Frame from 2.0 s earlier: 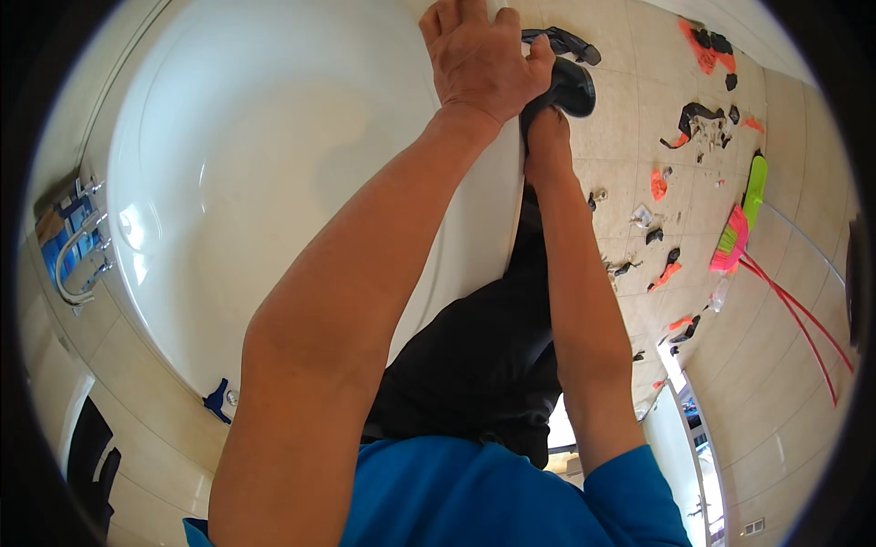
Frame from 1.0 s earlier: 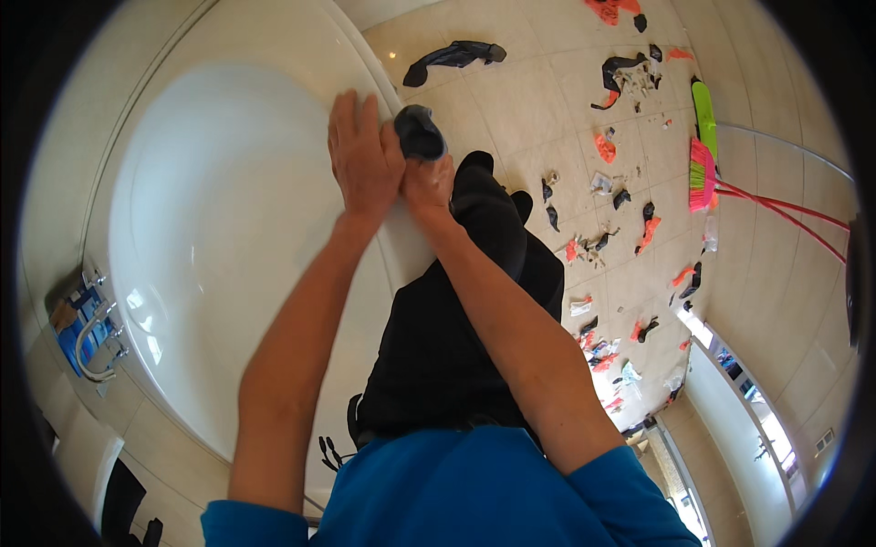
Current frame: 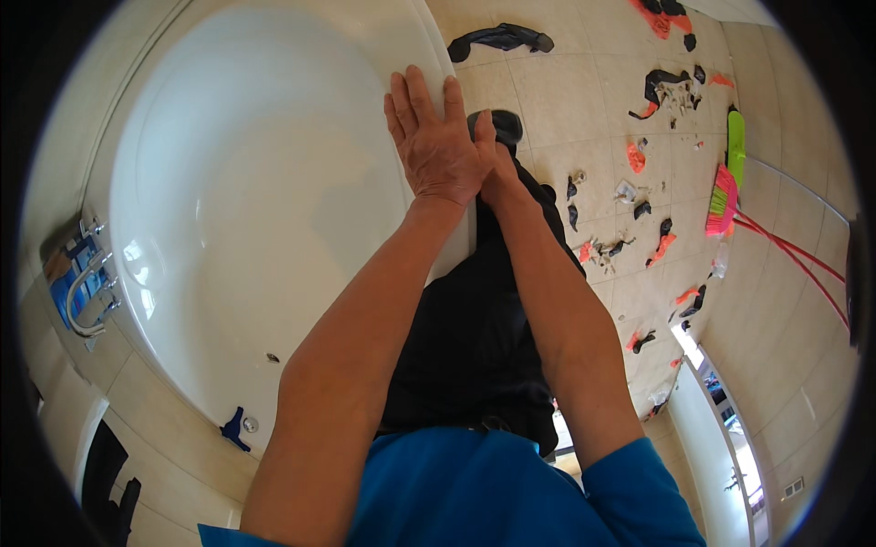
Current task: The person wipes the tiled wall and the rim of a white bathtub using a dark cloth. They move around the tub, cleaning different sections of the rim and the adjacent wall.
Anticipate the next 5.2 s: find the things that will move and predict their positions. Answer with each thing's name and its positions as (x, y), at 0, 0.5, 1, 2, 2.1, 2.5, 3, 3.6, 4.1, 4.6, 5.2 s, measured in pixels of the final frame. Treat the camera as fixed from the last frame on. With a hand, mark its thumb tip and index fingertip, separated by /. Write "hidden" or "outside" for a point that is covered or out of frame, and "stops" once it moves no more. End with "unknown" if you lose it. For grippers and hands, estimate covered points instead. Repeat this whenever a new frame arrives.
dark gray cleaning cloth: (501, 129) (508, 119) (498, 100) (489, 72) (495, 102) (511, 83) (510, 71) (514, 99) (520, 94) (520, 98) (526, 109)
left hand: (487, 116)/(453, 85) (502, 122)/(469, 90) (504, 129)/(470, 97) (500, 125)/(465, 94) (502, 123)/(467, 92) (511, 115)/(471, 84) (515, 110)/(473, 80) (516, 111)/(472, 82) (512, 107)/(476, 84) stops
right hand: (464, 127)/(458, 140) (474, 112)/(463, 118) (470, 111)/(457, 117) (471, 90)/(461, 99) (476, 114)/(466, 121) (495, 102)/(473, 102) (494, 89)/(473, 87) (490, 119)/(480, 112) (497, 109)/(479, 109) (498, 111)/(479, 113) (494, 125)/(482, 124)

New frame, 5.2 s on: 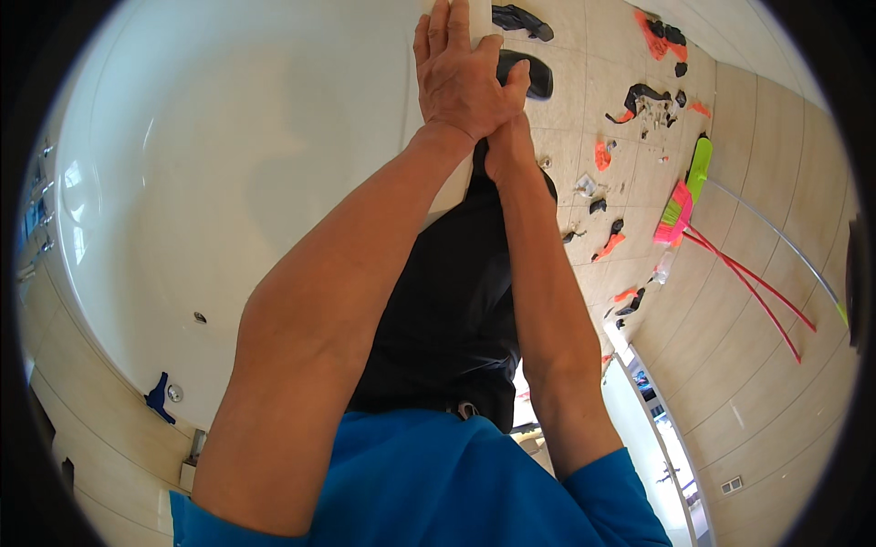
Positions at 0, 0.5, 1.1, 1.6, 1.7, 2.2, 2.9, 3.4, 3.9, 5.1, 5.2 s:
dark gray cleaning cloth: (528, 74) (532, 72) (529, 64) (522, 65) (505, 74) (437, 94) (429, 117) (402, 124) (412, 100) (448, 47) (440, 39)
left hand: (521, 69)/(495, 38) (522, 70)/(498, 39) (519, 65)/(495, 34) (509, 61)/(489, 28) (506, 65)/(488, 34) (419, 79)/(411, 75) (425, 123)/(417, 90) (387, 116)/(384, 96) (405, 88)/(391, 59) (429, 19)/outside outside
right hand: (496, 80)/(476, 81) (501, 77)/(482, 73) (489, 77)/(481, 72) (481, 78)/(473, 80) (477, 91)/(471, 91) (449, 105)/(459, 66) (459, 94)/(461, 71) (460, 68)/(491, 45) (456, 52)/(486, 40) (455, 55)/(480, 44) (453, 54)/(479, 43)

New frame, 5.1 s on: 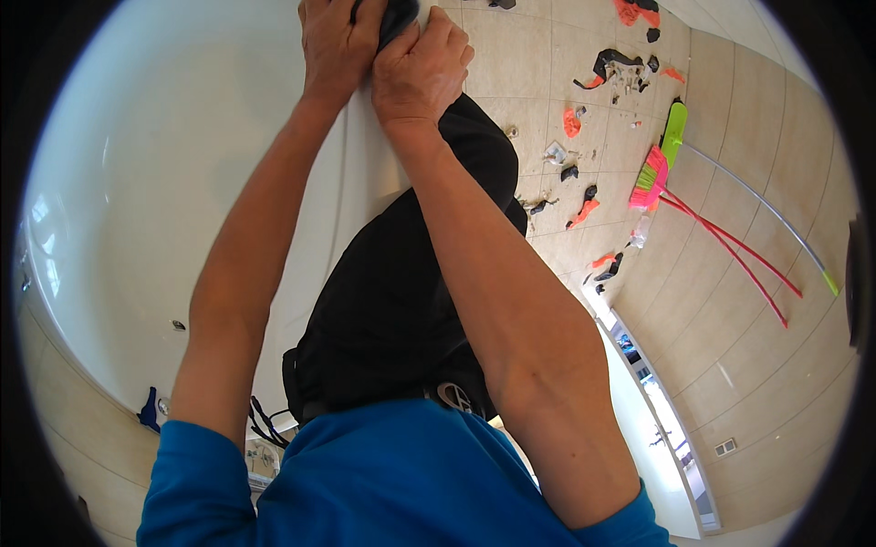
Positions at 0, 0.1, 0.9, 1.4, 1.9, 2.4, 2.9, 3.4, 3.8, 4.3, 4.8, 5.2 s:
dark gray cleaning cloth: (394, 19) (385, 12) (362, 18) (372, 40) (362, 57) (340, 40) (344, 105) (331, 32) (339, 77) (323, 41) (332, 98) (326, 44)
left hand: outside outside (322, 3)/outside (341, 39)/(330, 20) (342, 58)/(332, 39) (316, 27)/(324, 10) (335, 100)/(341, 85) (299, 14)/outside (325, 64)/(322, 52) (307, 27)/(305, 16) (318, 86)/(327, 79) (303, 31)/(305, 25)

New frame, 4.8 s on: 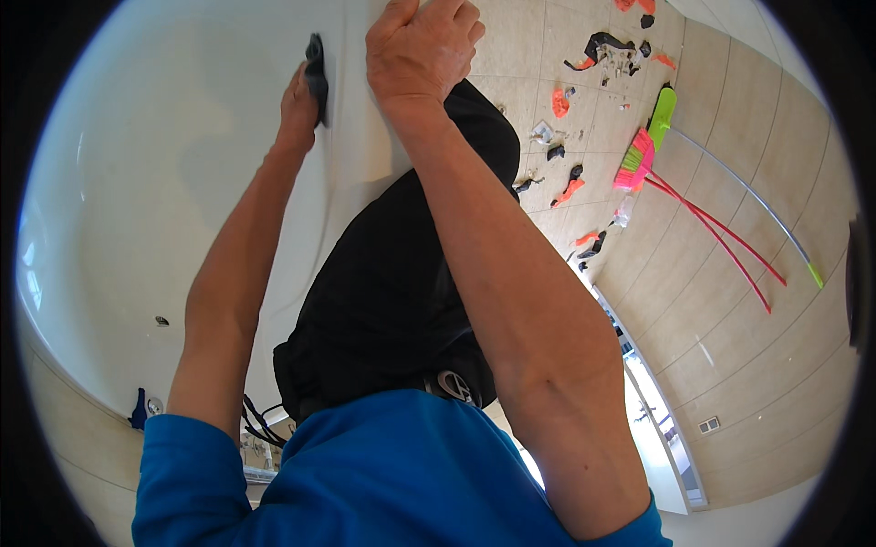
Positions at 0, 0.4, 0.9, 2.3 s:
dark gray cleaning cloth: (316, 78) (310, 22) (308, 91) (319, 99)
left hand: (301, 66)/(310, 58) (287, 8)/(288, 2) (299, 78)/(309, 72) (308, 90)/(311, 74)

